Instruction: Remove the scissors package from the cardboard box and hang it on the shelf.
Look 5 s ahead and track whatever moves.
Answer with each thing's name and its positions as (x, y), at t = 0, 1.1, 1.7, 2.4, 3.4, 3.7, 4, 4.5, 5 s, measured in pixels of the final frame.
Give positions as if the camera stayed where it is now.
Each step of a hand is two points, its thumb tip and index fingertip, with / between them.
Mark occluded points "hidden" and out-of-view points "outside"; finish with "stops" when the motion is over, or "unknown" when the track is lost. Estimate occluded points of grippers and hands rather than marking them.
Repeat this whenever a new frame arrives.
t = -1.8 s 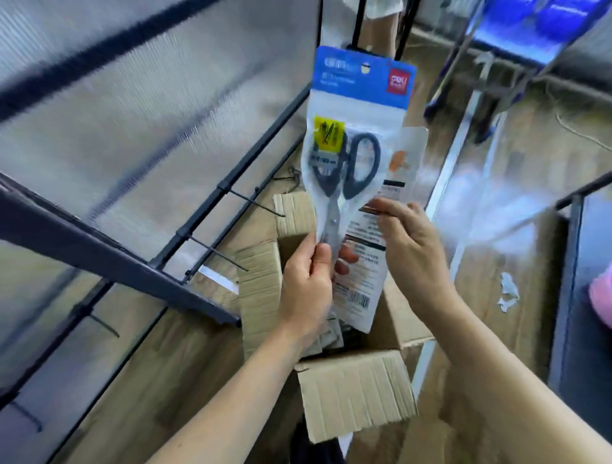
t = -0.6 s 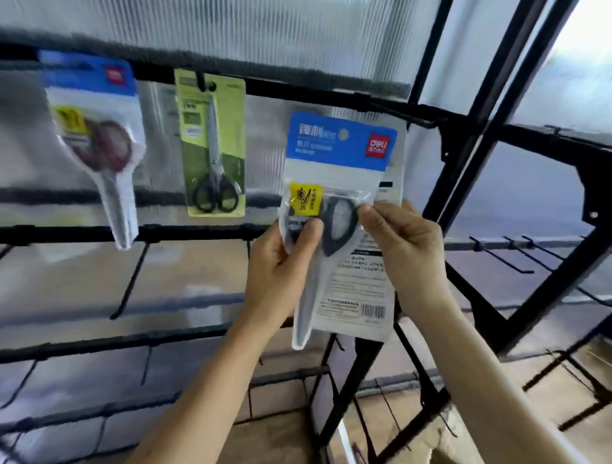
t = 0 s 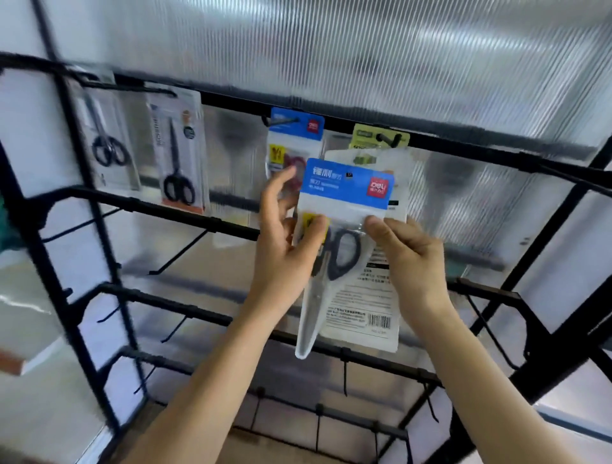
blue-topped Deli pouch of gray scissors with yellow sticker: (337, 239) (177, 219) (227, 235) (417, 253) outside outside outside outside outside
white and orange scissors card: (369, 282) (290, 271) (292, 274) (412, 325) (611, 359) (601, 356) (600, 352) (611, 359) (585, 357)
left hand: (326, 215)/(306, 173) (147, 191)/(170, 160) (224, 204)/(222, 173) (420, 214)/(433, 178) outside outside outside outside outside
right hand: (364, 221)/(354, 237) (294, 240)/(279, 237) (297, 248)/(287, 240) (417, 268)/(402, 274) outside (611, 313)/(608, 300) (607, 306)/(607, 298) outside (595, 309)/(596, 302)

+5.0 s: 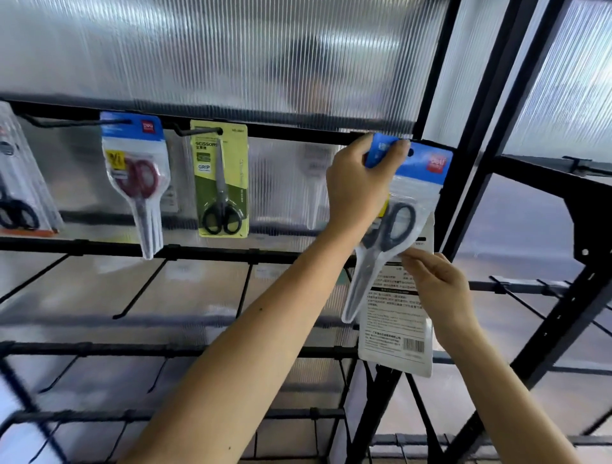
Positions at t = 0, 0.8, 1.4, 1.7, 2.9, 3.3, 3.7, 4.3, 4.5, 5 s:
blue-topped Deli pouch of gray scissors with yellow sticker: (394, 218) (377, 218) (414, 179) (352, 195) outside outside outside outside (40, 187) (105, 167)
white and orange scissors card: (396, 297) (396, 290) (386, 296) (359, 302) (128, 269) (138, 271) (140, 270) (143, 267) (148, 264) (177, 255)
left hand: (398, 140)/(390, 162) (373, 140)/(372, 156) (413, 181)/(408, 175) (358, 174)/(364, 165) (21, 125)/(1, 123) (9, 108)/(5, 110) (16, 117)/outside (38, 127)/(38, 125) (82, 129)/(70, 129) (116, 130)/(100, 122)
right hand: (401, 254)/(394, 248) (400, 249)/(391, 244) (402, 236)/(379, 258) (363, 242)/(343, 263) (137, 239)/(102, 238) (142, 241)/(120, 238) (146, 240)/(124, 236) (147, 239)/(125, 236) (152, 235)/(132, 231) (183, 231)/(166, 224)

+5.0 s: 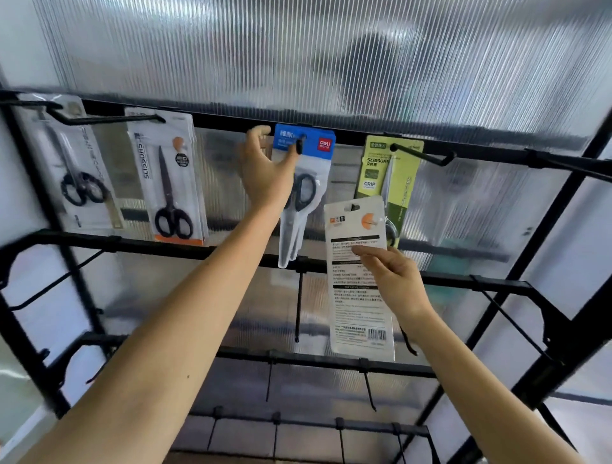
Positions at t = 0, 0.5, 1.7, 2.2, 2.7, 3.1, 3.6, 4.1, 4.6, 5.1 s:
white and orange scissors card: (359, 279) (397, 255) (309, 276) (138, 235) (40, 218) (52, 225) (147, 180) (130, 199) hidden hidden
left hand: (295, 144)/(275, 136) (383, 263)/(356, 228) (287, 276)/(288, 261) (123, 258)/(128, 239) (33, 255)/(42, 239) (43, 247)/(51, 238) (72, 225)/(73, 215) (234, 256)/(241, 255) outside outside
right hand: (360, 253)/(350, 247) (391, 239)/(383, 215) (329, 272)/(321, 271) (188, 234)/(183, 239) (105, 210)/(95, 212) (124, 217)/(113, 221) (183, 184)/(192, 197) (243, 266)/(232, 265) outside outside

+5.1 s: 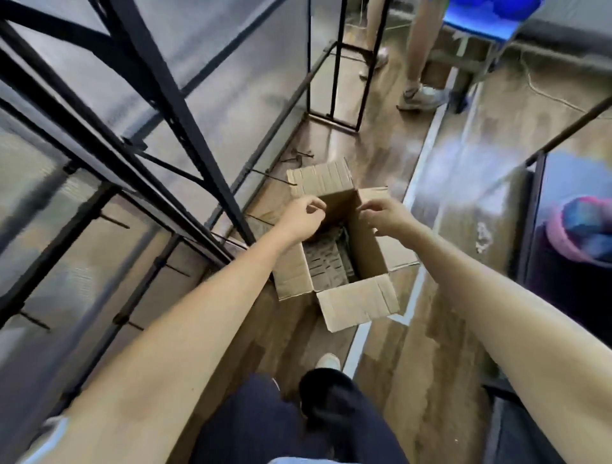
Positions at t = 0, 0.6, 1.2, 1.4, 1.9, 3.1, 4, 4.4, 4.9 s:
blue and white Deli scissors pouch: hidden (326, 231) (326, 231) (326, 236) (340, 208) hidden hidden hidden hidden
white and orange scissors card: hidden (342, 227) (336, 261) (337, 263) (348, 238) outside hidden hidden hidden
left hand: (322, 209)/(327, 205) (322, 223)/(323, 225) (326, 252)/(316, 246) (327, 253)/(317, 243) (335, 226)/(335, 228) unknown
right hand: (358, 213)/(353, 215) (355, 226)/(351, 229) (337, 256)/(341, 253) (335, 263)/(338, 262) (348, 238)/(347, 235) unknown

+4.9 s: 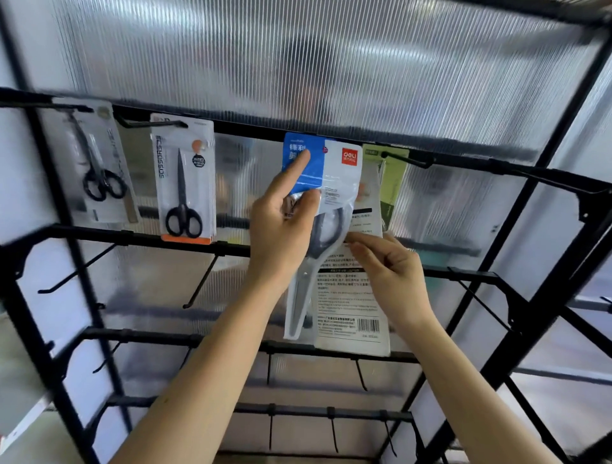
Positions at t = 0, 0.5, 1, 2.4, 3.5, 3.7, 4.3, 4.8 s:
blue and white Deli scissors pouch: (320, 220) (321, 217) (317, 213) (303, 182) stops
white and orange scissors card: (351, 282) (350, 272) (346, 269) (315, 196) (287, 216) (261, 209) (150, 217) (132, 203)
left hand: (314, 191)/(304, 146) (316, 191)/(305, 150) (310, 189)/(296, 147) (336, 214)/(327, 199) (206, 235)/(205, 218) (176, 243)/(183, 230) (141, 208)/(138, 199) (126, 192)/(125, 181)
right hand: (350, 243)/(342, 231) (349, 239)/(341, 226) (343, 237)/(335, 226) (345, 249)/(336, 250) (340, 208)/(337, 198) (318, 215)/(319, 216) (209, 293)/(203, 282) (213, 291)/(207, 281)

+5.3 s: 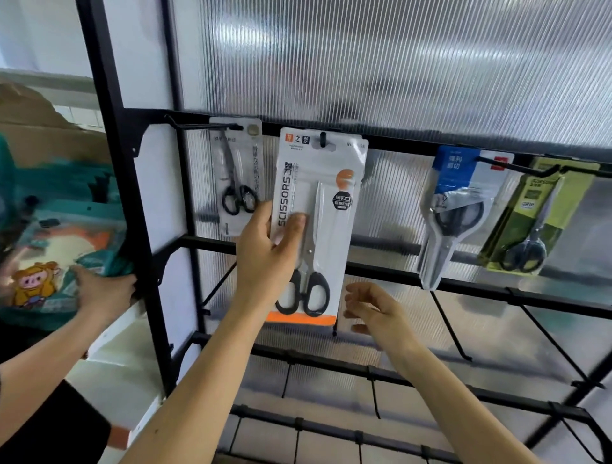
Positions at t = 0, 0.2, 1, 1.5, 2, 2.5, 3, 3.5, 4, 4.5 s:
white and orange scissors card: (314, 227) (318, 223) (317, 220) (326, 194) (344, 198) hidden hidden hidden hidden hidden
left hand: (300, 212)/(299, 205) (302, 210)/(301, 211) (306, 197)/(302, 201) (317, 189)/(293, 177) (546, 296)/(553, 290) outside outside outside outside outside
right hand: (349, 300)/(343, 290) (350, 290)/(345, 281) (351, 284)/(346, 275) (360, 278)/(354, 270) (549, 305)/(535, 291) outside outside outside outside outside

